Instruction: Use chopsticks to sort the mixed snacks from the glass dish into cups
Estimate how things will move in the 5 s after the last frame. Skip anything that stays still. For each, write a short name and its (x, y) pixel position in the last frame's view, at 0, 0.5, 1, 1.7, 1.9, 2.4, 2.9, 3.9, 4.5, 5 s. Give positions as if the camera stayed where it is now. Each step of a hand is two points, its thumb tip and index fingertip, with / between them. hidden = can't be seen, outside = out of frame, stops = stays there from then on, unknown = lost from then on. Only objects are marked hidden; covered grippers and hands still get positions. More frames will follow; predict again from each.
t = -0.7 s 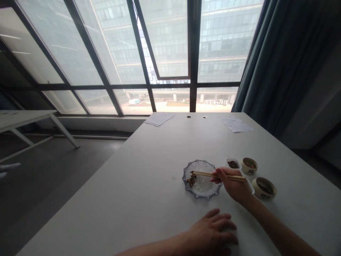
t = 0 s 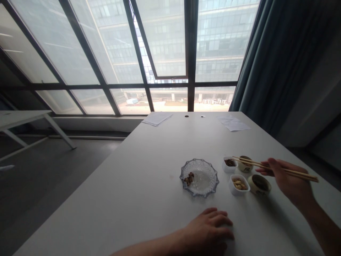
pair of wooden chopsticks: (275, 169) (218, 175) (216, 176) (226, 174) (262, 169) (267, 171) (226, 173) (269, 166) (225, 175) (212, 174)
small dark seed: hidden hidden (191, 174) (197, 169) (218, 156) hidden hidden hidden hidden hidden
small dark seed: hidden hidden hidden (201, 173) (201, 173) (201, 173) (200, 173) (225, 156) hidden hidden
right hand: (265, 160)/(263, 163) (214, 171)/(212, 180) (213, 169)/(210, 175) (223, 166)/(219, 171) (255, 160)/(250, 163) (258, 163)/(254, 164) (220, 168)/(221, 177) (263, 154)/(258, 162) (220, 170)/(218, 179) (208, 168)/(206, 176)

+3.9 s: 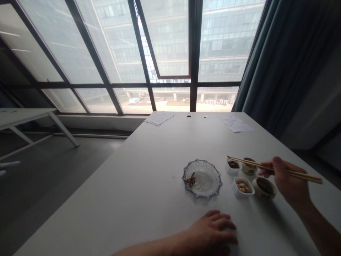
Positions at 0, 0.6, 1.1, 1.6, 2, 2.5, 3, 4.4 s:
pair of wooden chopsticks: (275, 169) (229, 177) (215, 175) (217, 176) (227, 174) (275, 171) (222, 181) (269, 174)
small dark seed: hidden hidden (193, 174) (195, 174) (198, 169) hidden hidden hidden
right hand: (269, 157)/(263, 164) (224, 172)/(222, 181) (211, 169)/(209, 177) (214, 168)/(212, 175) (224, 164)/(220, 171) (267, 161)/(263, 164) (219, 175)/(217, 184) (260, 167)/(256, 168)

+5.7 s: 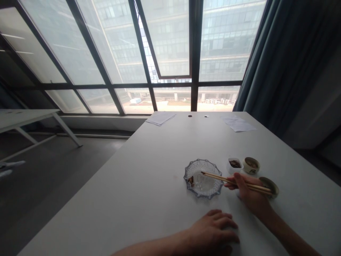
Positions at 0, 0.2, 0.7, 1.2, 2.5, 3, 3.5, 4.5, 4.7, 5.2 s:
pair of wooden chopsticks: (237, 183) (272, 174) (271, 177) (219, 181) (224, 189) (238, 185) (282, 177) (220, 187) (221, 187) (227, 183)
small dark seed: (203, 173) (225, 158) hidden hidden hidden hidden hidden hidden hidden hidden
small dark seed: hidden hidden hidden hidden (197, 181) (203, 172) hidden hidden hidden hidden
right hand: (233, 174)/(228, 178) (264, 164)/(258, 167) (263, 166)/(258, 169) (217, 174)/(213, 180) (219, 182)/(217, 191) (236, 175)/(229, 181) (273, 165)/(271, 169) (218, 180)/(213, 187) (218, 180)/(215, 189) (226, 175)/(221, 181)

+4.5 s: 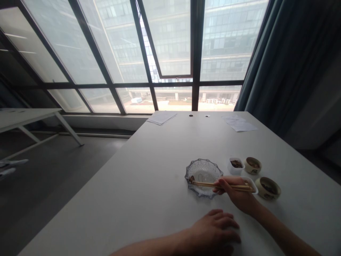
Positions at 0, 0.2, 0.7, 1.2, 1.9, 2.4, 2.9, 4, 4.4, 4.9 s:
pair of wooden chopsticks: (222, 186) (222, 186) (229, 183) (285, 175) (279, 178) (225, 188) (220, 184) (282, 178) (238, 187) (220, 183)
small dark seed: hidden (192, 183) (196, 178) (237, 158) hidden hidden hidden hidden hidden hidden
small dark seed: hidden hidden hidden hidden hidden hidden (194, 177) (236, 160) hidden hidden
right hand: (219, 179)/(214, 187) (219, 180)/(216, 188) (228, 175)/(222, 181) (277, 164)/(273, 167) (267, 169)/(267, 172) (219, 183)/(216, 192) (217, 177)/(212, 183) (277, 167)/(271, 168) (234, 183)/(230, 190) (215, 179)/(214, 189)

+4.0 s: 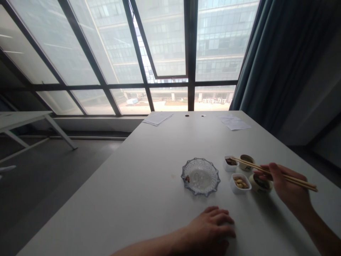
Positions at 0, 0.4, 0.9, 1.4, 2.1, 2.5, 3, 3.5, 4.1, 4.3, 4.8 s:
pair of wooden chopsticks: (273, 174) (233, 184) (215, 181) (229, 177) (268, 172) (217, 179) (219, 180) (219, 181) (273, 170) (265, 171) (216, 181)
small dark seed: hidden hidden (188, 180) (195, 175) hidden hidden hidden hidden hidden hidden hidden
right hand: (268, 163)/(263, 164) (228, 180)/(225, 188) (210, 177)/(209, 188) (226, 169)/(222, 175) (261, 163)/(256, 166) (215, 172)/(212, 178) (216, 175)/(213, 180) (216, 174)/(212, 180) (265, 161)/(261, 162) (257, 162)/(253, 165) (213, 175)/(210, 183)

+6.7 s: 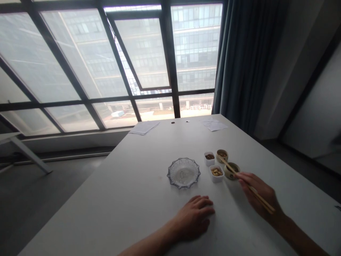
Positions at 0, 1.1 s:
pair of wooden chopsticks: (247, 185) (192, 174)
right hand: (241, 183)/(234, 178) (195, 194)/(188, 172)

